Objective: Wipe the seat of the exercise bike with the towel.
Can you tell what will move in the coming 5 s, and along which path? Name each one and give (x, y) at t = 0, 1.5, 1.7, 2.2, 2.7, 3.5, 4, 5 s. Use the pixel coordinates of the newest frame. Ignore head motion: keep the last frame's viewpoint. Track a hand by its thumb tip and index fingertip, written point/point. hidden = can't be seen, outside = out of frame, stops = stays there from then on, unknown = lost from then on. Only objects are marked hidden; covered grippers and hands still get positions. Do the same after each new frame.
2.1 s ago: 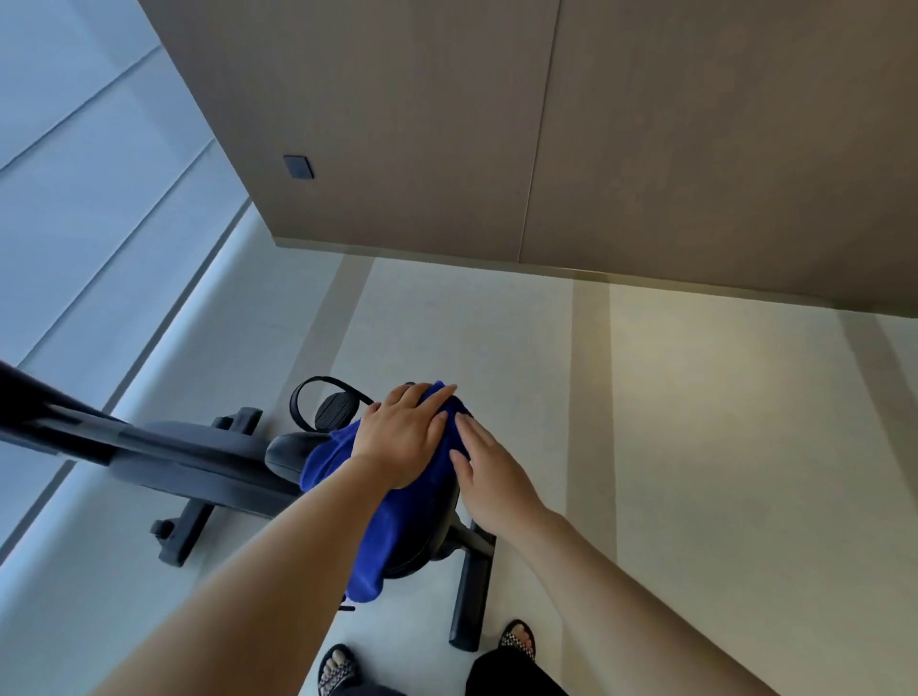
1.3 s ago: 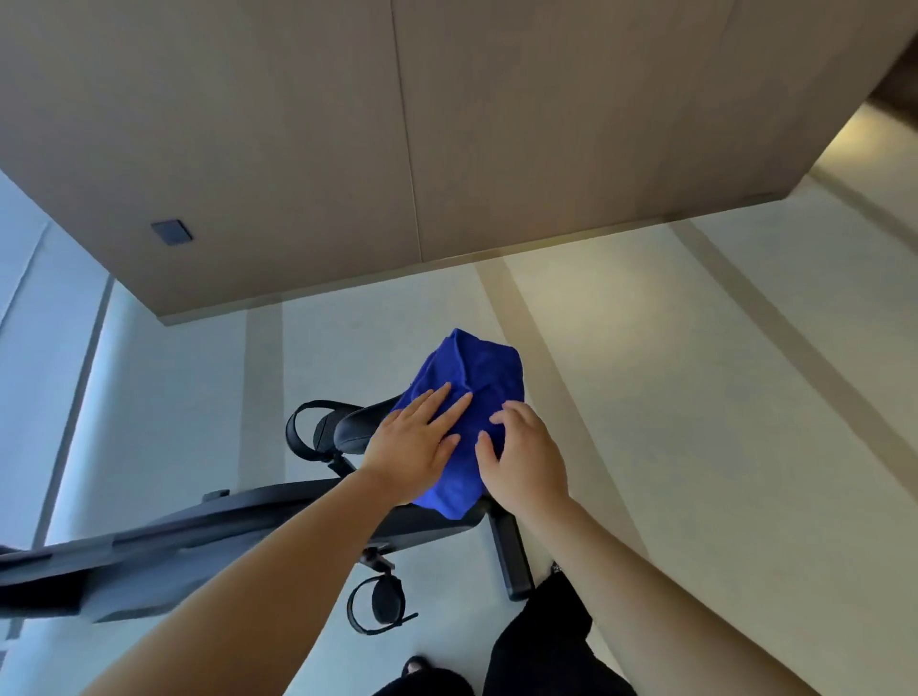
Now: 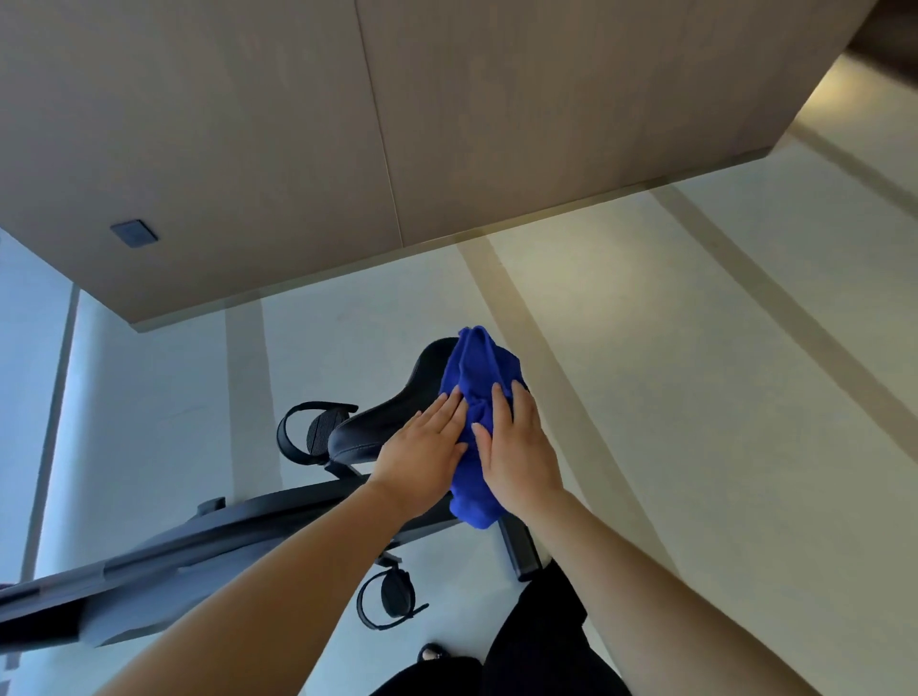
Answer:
blue towel: (479, 420) (400, 404) (350, 440) (425, 426) (477, 421) (474, 416) (468, 421) (418, 428)
left hand: (463, 435)/(464, 389) (347, 425)/(356, 411) (311, 460)/(323, 416) (429, 459)/(425, 400) (482, 442)/(469, 382) (438, 399)/(424, 347) (442, 393)/(413, 355) (420, 422)/(421, 381)
right hand: (476, 423)/(499, 383) (375, 436)/(379, 376) (342, 445)/(339, 404) (458, 453)/(430, 432) (509, 435)/(477, 388) (467, 400)/(448, 344) (451, 388)/(432, 339) (451, 414)/(436, 393)

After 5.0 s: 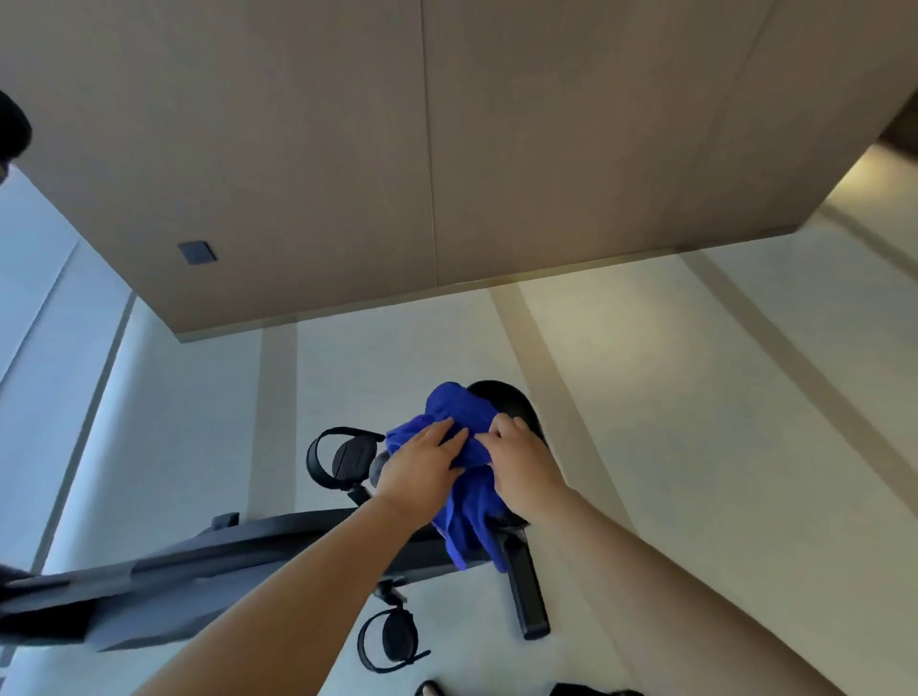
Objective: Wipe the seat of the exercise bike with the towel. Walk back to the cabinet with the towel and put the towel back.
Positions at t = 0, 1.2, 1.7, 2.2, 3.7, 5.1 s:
blue towel: (459, 464) (509, 454) (767, 441) outside outside outside
left hand: (462, 458)/(465, 419) (508, 446)/(520, 417) (743, 411)/(772, 404) outside outside outside
right hand: (492, 453)/(478, 432) (549, 448)/(530, 425) (797, 430)/(794, 419) outside outside unknown

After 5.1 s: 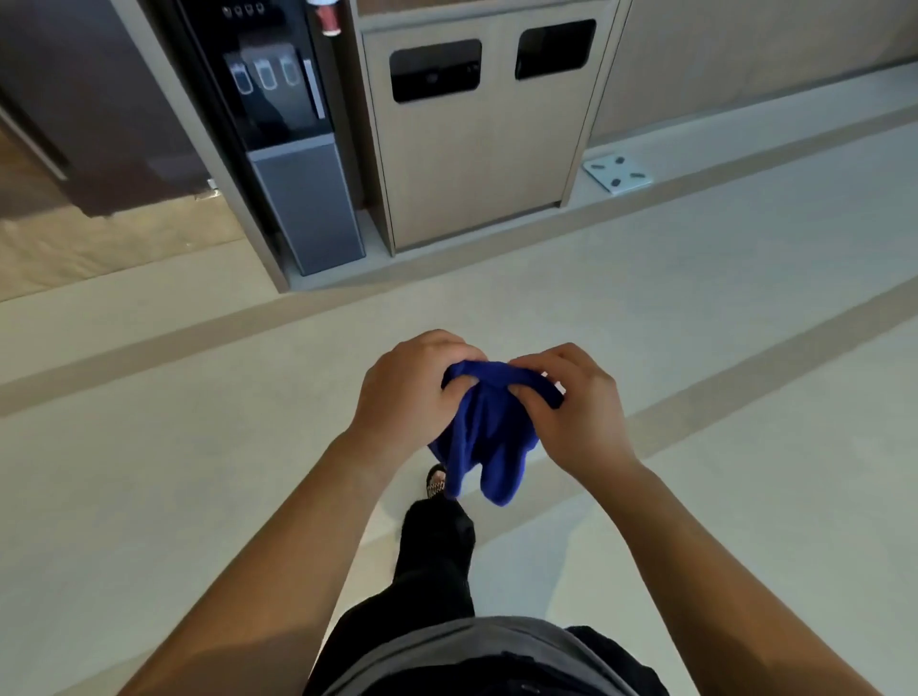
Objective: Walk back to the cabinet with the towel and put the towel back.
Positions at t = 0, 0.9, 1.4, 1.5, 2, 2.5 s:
blue towel: (491, 425) (537, 46) outside outside outside outside
left hand: (467, 372)/(487, 363) (531, 21)/(542, 21) outside outside outside outside
right hand: (524, 387)/(510, 369) (551, 49)/(554, 30) outside outside outside outside

